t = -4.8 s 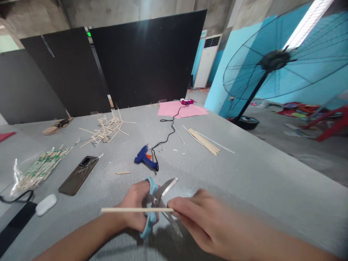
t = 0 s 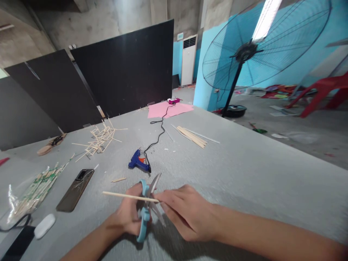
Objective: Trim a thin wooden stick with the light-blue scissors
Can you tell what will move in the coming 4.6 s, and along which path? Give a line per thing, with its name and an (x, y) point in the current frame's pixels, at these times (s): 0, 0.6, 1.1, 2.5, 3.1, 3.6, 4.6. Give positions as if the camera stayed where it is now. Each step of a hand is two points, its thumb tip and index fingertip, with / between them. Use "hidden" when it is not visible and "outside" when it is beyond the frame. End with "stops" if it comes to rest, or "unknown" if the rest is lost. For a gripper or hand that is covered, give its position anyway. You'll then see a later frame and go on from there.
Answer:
thin wooden stick: (132, 196) (132, 196) (130, 206) (129, 199) (130, 193) (130, 192) (129, 198)
left hand: (154, 226)/(159, 198) (151, 220)/(156, 197) (149, 218)/(155, 190) (150, 218)/(156, 195) (149, 218)/(153, 193) unknown
right hand: (165, 207)/(155, 205) (165, 203)/(156, 204) (166, 205)/(155, 203) (171, 202)/(156, 198) (170, 199)/(154, 194) (166, 200)/(154, 193) (172, 204)/(156, 195)

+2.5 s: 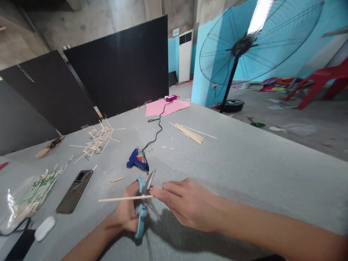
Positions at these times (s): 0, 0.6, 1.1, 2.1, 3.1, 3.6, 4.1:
thin wooden stick: (126, 199) (127, 193) (127, 192) (126, 198) (129, 199) (130, 194) (127, 202)
right hand: (168, 199)/(153, 196) (167, 196)/(151, 192) (164, 198)/(151, 191) (169, 201)/(152, 194) (165, 201)/(161, 208) (164, 202)/(155, 202) (165, 204)/(156, 202)

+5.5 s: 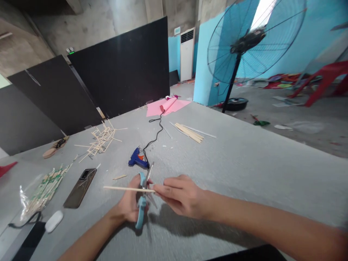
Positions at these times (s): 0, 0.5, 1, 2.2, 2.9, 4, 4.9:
thin wooden stick: (130, 188) (132, 186) (131, 187) (131, 187) (132, 190) (131, 193) (129, 202)
right hand: (162, 195)/(152, 191) (160, 191)/(155, 198) (154, 193)/(159, 207) (157, 196)/(163, 206) (159, 201)/(165, 211) (158, 194)/(159, 211) (158, 197)/(161, 209)

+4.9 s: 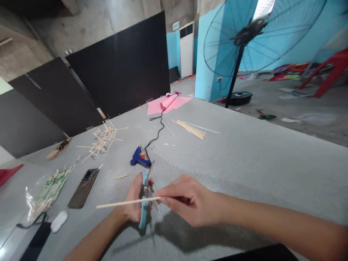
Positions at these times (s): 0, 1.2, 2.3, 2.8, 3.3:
thin wooden stick: (129, 202) (131, 186) (130, 197) (128, 199) (131, 188)
right hand: (159, 196)/(163, 209) (163, 195)/(152, 192) (160, 193)/(158, 208) (154, 202)/(159, 211) (160, 198)/(161, 210)

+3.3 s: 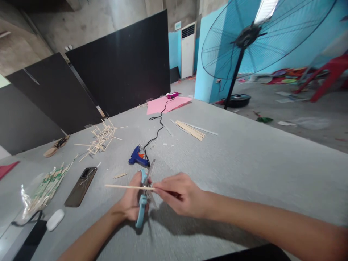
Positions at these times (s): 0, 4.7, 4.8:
thin wooden stick: (130, 187) (132, 209) (136, 189)
left hand: (152, 209)/(151, 186) (151, 207)/(156, 179) (150, 207)/(157, 183)
right hand: (160, 198)/(160, 210) (163, 204)/(155, 198) (163, 201)/(156, 196)

